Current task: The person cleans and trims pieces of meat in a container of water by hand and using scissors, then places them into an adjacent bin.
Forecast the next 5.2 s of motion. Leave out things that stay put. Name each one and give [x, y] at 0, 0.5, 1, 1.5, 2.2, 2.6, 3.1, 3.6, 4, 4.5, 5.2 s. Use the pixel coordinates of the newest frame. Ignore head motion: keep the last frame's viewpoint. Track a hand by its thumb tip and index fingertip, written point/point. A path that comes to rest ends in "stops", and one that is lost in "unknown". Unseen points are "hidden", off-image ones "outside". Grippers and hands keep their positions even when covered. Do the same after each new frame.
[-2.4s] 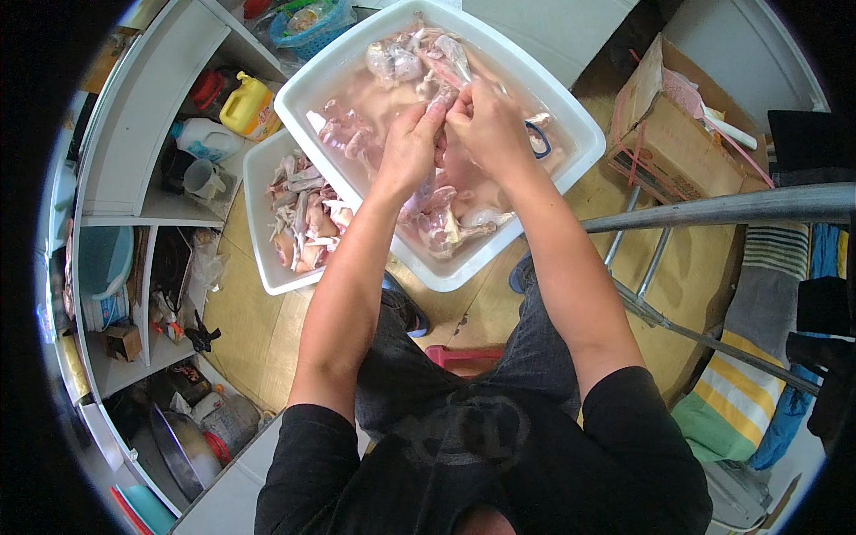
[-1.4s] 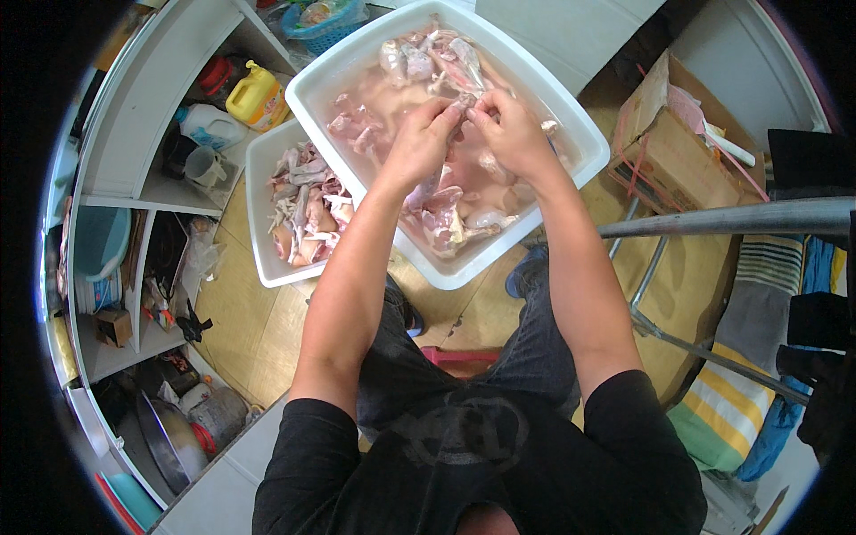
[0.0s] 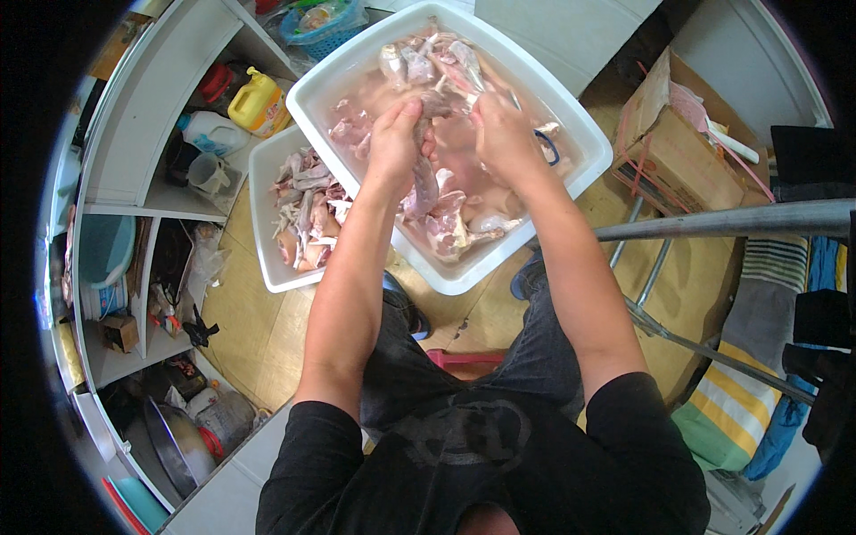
long poultry neck: [425, 154] [415, 154] [423, 162] [411, 150] [428, 161] [428, 166] [422, 157] [427, 161] [425, 147] [444, 130] [452, 131]
left hand: [414, 101]/[434, 108] [394, 101]/[418, 105] [406, 104]/[428, 111] [388, 105]/[415, 105] [412, 103]/[429, 96] [410, 112]/[426, 106] [405, 106]/[419, 105] [415, 111]/[432, 116] [391, 104]/[415, 96] [438, 109]/[427, 124] [441, 101]/[434, 119]
right hand: [479, 111]/[479, 109] [440, 104]/[446, 109] [456, 115]/[466, 115] [459, 126]/[463, 129] [429, 124]/[438, 130] [437, 123]/[447, 129] [444, 109]/[440, 117] [470, 90]/[462, 94] [422, 137]/[419, 117] [437, 134]/[432, 114] [455, 114]/[442, 98]

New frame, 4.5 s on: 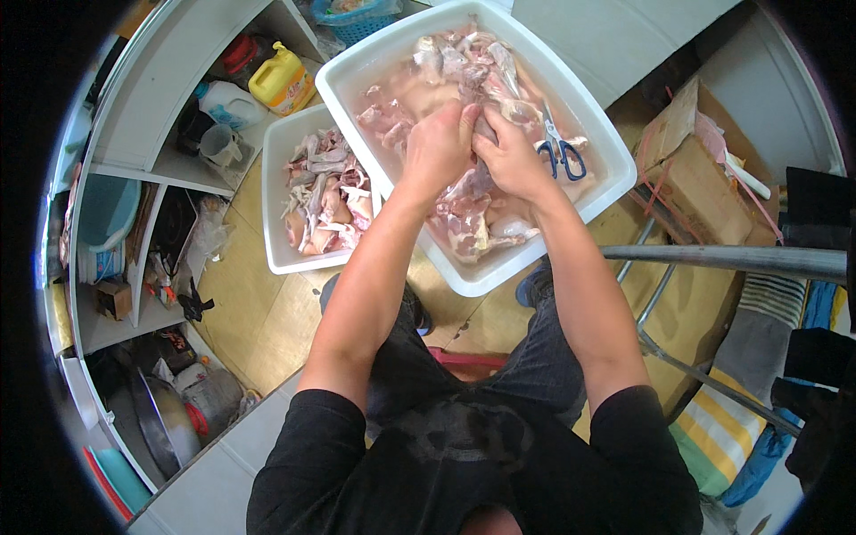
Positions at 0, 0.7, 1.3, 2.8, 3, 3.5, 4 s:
left hand: [477, 108]/[462, 122] [481, 101]/[471, 118] [471, 104]/[463, 112] [455, 96]/[457, 91] [467, 100]/[470, 92] [467, 105]/[463, 107] [469, 142]/[465, 138]
right hand: [472, 134]/[467, 113] [493, 116]/[481, 98] [490, 109]/[476, 101] [473, 133]/[470, 119] [470, 136]/[471, 117] [463, 132]/[471, 113] [492, 135]/[491, 132]

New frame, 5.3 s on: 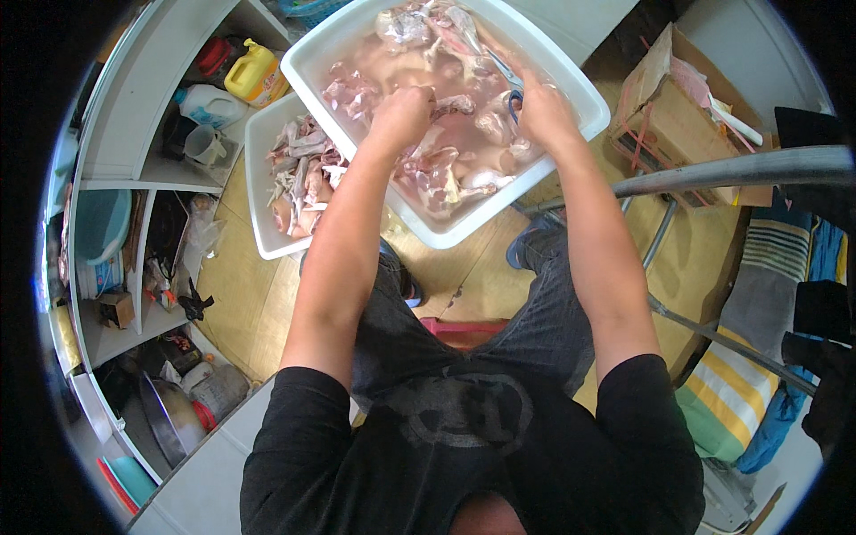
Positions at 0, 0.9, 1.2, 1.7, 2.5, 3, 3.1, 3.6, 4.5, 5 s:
long poultry neck: [439, 108] [451, 106] [441, 83] [440, 84] [436, 98] [451, 126] [464, 120] [465, 117] [464, 111] [457, 98]
blue-handled scissors: [515, 88] [525, 100] [524, 104] [515, 111] [529, 90] [513, 95] [518, 94] [529, 97] [542, 118] [521, 126]
left hand: [428, 108]/[428, 107] [453, 110]/[458, 102] [444, 102]/[448, 102] [438, 93]/[436, 95] [445, 119]/[428, 120] [463, 120]/[454, 121] [464, 122]/[459, 120] [462, 116]/[458, 116] [457, 116]/[452, 112] [449, 106]/[440, 105]
right hand: [520, 102]/[526, 78] [529, 115]/[530, 98] [523, 120]/[530, 97] [512, 120]/[511, 93] [528, 103]/[529, 92] [488, 93]/[501, 89] [492, 99]/[501, 99] [528, 104]/[535, 97] [543, 125]/[542, 113] [522, 129]/[520, 115]

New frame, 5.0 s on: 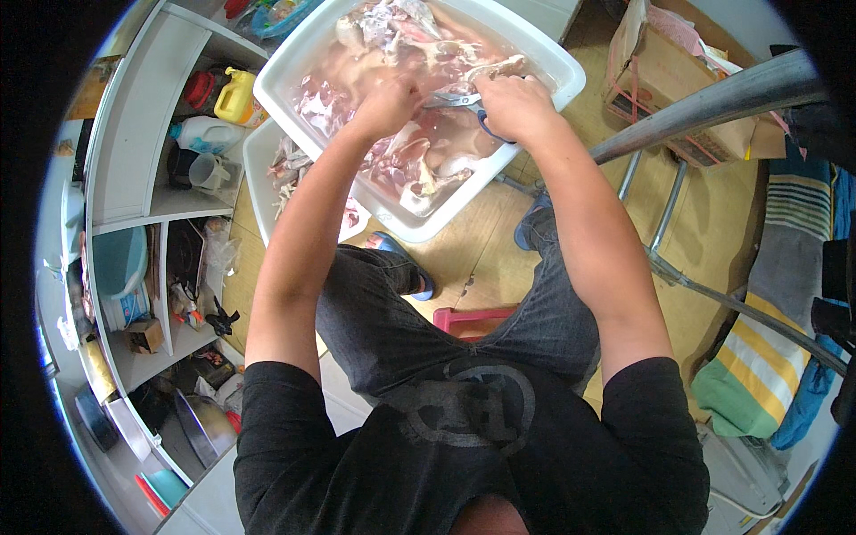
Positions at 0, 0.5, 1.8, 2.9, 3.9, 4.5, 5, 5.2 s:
long poultry neck: [428, 88] [420, 95] [458, 63] [388, 61] [422, 52] [394, 78] [395, 86] [412, 75]
blue-handled scissors: [473, 106] [493, 72] hidden [435, 58] stops
left hand: [421, 98]/[413, 99] [409, 109]/[406, 94] [450, 114]/[438, 99] [410, 101]/[407, 97] [398, 100]/[410, 94] [382, 84]/[396, 87] [384, 85]/[379, 98] [348, 83]/[346, 94]
right hand: [495, 107]/[491, 94] [504, 89]/[511, 73] [479, 22]/[448, 36] [406, 79]/[420, 89] [422, 49]/[404, 64] [408, 73]/[390, 98] [408, 69]/[396, 93] [421, 61]/[412, 88]

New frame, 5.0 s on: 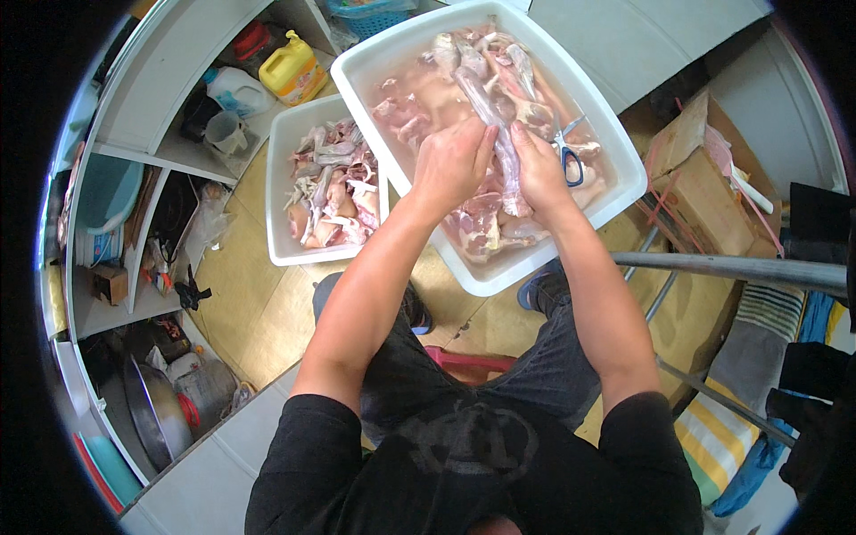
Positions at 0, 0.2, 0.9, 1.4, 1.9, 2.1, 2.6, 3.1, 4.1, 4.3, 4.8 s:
long poultry neck: [500, 136] [520, 134] [508, 136] [512, 128] [506, 139] [499, 164] [495, 171] [492, 168] [479, 161] [475, 159] [491, 153]
blue-handled scissors: [564, 151] [564, 151] [564, 151] [564, 151] [564, 151] [564, 151] [559, 147] [558, 147] [557, 178] [554, 183] [545, 187]
left hand: [495, 133]/[481, 141] [450, 110]/[441, 120] [485, 120]/[481, 131] [472, 113]/[472, 114] [495, 139]/[492, 134] [487, 156]/[482, 153] [463, 163]/[466, 159] [468, 159]/[462, 156] [460, 154]/[457, 153] [458, 149]/[456, 149] [463, 157]/[461, 151]
right hand: [517, 125]/[494, 142] [535, 124]/[512, 144] [519, 136]/[506, 121] [522, 145]/[516, 124] [468, 166]/[478, 151] [473, 187]/[471, 179] [549, 162]/[566, 149] [553, 147]/[572, 144] [546, 183]/[549, 160] [544, 185]/[544, 165] [534, 190]/[529, 167]

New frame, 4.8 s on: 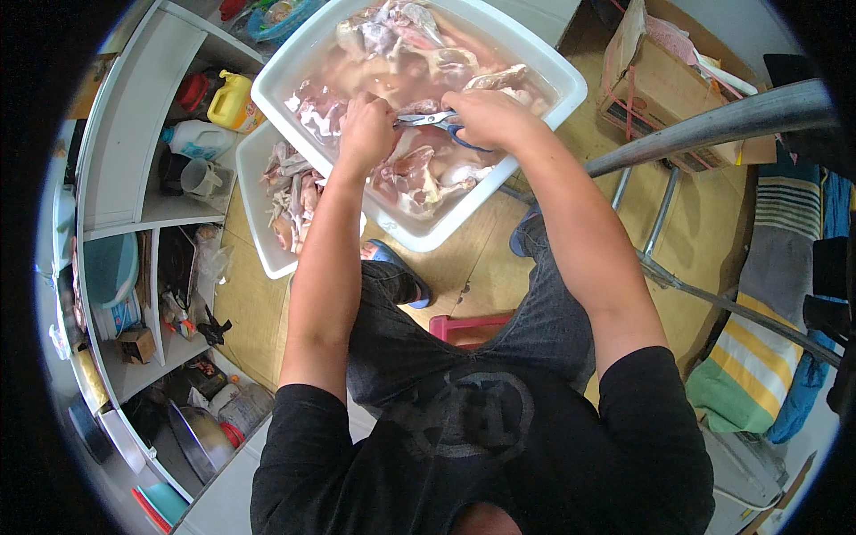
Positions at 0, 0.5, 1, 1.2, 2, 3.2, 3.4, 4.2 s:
long poultry neck: [405, 112] [405, 110] [410, 119] [374, 87] hidden [272, 219] stops
blue-handled scissors: [445, 123] [436, 125] [472, 90] [490, 85] [488, 67] [504, 80] stops
short pink poultry piece: hidden hidden hidden hidden hidden [371, 76] [358, 84] [385, 102]
left hand: [393, 125]/[390, 120] [396, 117]/[394, 113] [408, 125]/[388, 121] [375, 99]/[361, 94] [392, 160]/[384, 160] [381, 87]/[374, 77] [361, 90]/[355, 76] [361, 93]/[362, 94]
right hand: [465, 132]/[455, 112] [446, 136]/[444, 116] [476, 99]/[481, 89] [480, 94]/[490, 80] [503, 76]/[507, 65] [379, 116]/[386, 73] [380, 112]/[382, 68] [386, 94]/[381, 85]

